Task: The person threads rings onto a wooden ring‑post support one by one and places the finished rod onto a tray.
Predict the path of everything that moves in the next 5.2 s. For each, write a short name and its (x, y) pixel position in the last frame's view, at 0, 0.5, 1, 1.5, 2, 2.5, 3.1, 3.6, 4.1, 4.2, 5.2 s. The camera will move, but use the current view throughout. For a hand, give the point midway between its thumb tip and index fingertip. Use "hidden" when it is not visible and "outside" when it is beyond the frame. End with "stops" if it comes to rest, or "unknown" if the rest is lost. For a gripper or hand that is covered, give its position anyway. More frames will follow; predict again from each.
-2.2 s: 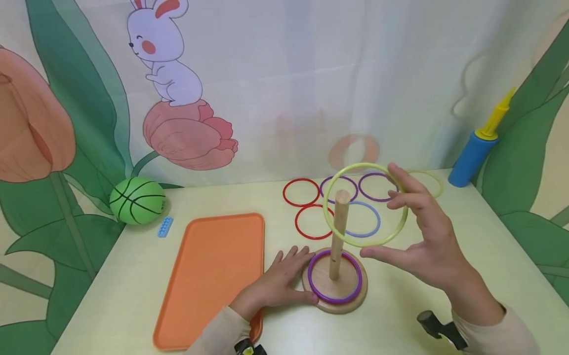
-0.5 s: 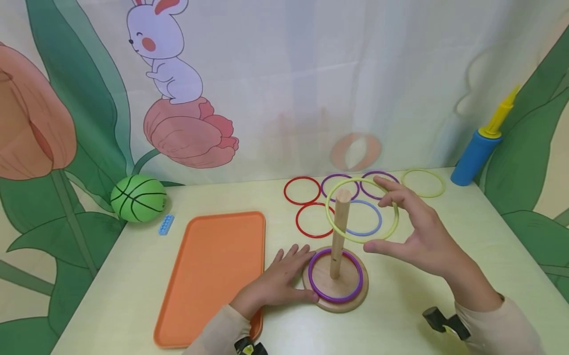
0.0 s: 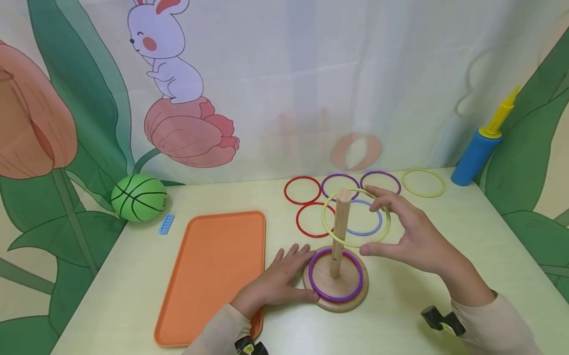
yellow-green plastic ring: (357, 218) (365, 224) (360, 231) (356, 244) (346, 255) (343, 263) (339, 272) stops
right hand: (361, 229) (370, 236) (365, 240) (357, 248) (348, 256) (340, 260) (337, 267) (335, 265) (336, 268) (336, 265) (363, 227)

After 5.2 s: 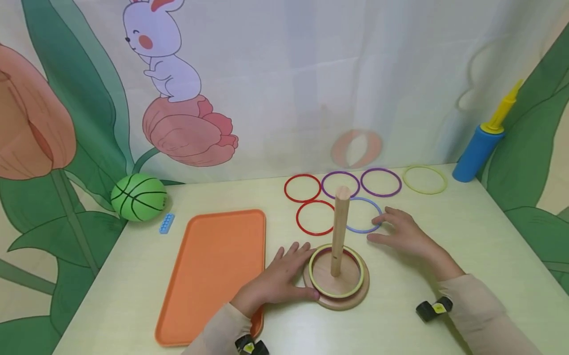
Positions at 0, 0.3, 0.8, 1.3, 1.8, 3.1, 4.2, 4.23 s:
light blue plastic ring: (362, 215) (369, 221) (370, 222) (370, 223) (370, 223) (375, 210) (385, 181) (385, 180)
right hand: (364, 225) (370, 233) (370, 235) (369, 234) (370, 235) (375, 222) (391, 196) (392, 195)

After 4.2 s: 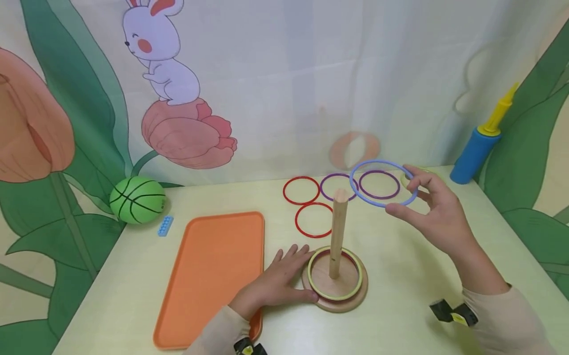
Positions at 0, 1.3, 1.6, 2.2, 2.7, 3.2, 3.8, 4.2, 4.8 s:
light blue plastic ring: (383, 183) (394, 184) (391, 189) (366, 201) (356, 206) (353, 210) (342, 232) (341, 239) (340, 243)
right hand: (390, 198) (409, 216) (406, 222) (382, 232) (371, 235) (363, 240) (352, 252) (350, 257) (346, 262)

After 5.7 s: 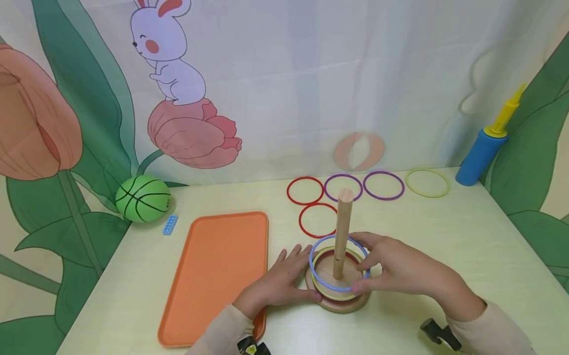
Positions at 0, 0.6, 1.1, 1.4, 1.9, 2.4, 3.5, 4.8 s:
light blue plastic ring: (340, 262) (340, 270) stops
red plastic ring: (319, 220) (319, 220) (319, 220) (319, 220) (319, 220) (319, 220) (325, 222) (363, 236)
right hand: (348, 277) (352, 283) (351, 283) (354, 278) (386, 238) (396, 213) (336, 230) (368, 248)

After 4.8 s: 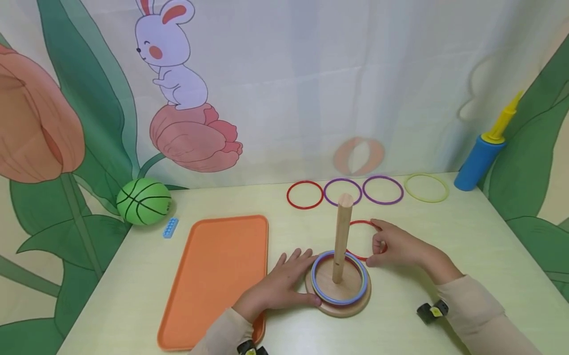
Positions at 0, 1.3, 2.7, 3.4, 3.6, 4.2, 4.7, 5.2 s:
red plastic ring: (363, 240) (376, 224) (381, 202) (380, 189) (380, 186) (378, 176) (375, 172) (366, 183)
right hand: (367, 252) (377, 236) (381, 217) (384, 206) (384, 202) (387, 195) (390, 193) (383, 205)

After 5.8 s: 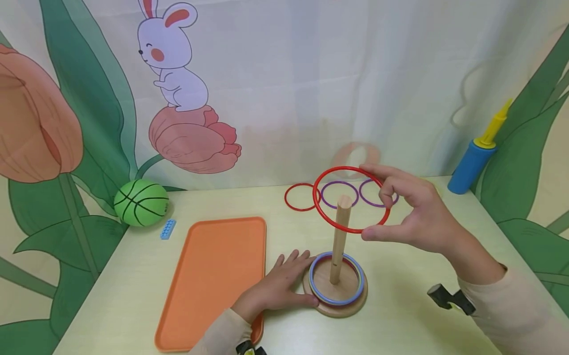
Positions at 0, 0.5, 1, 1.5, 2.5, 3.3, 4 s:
red plastic ring: (352, 199) (350, 207) (347, 213) (348, 218) (344, 232) (342, 242) (343, 250)
right hand: (370, 219) (369, 228) (366, 233) (365, 238) (362, 249) (357, 261) (358, 268)

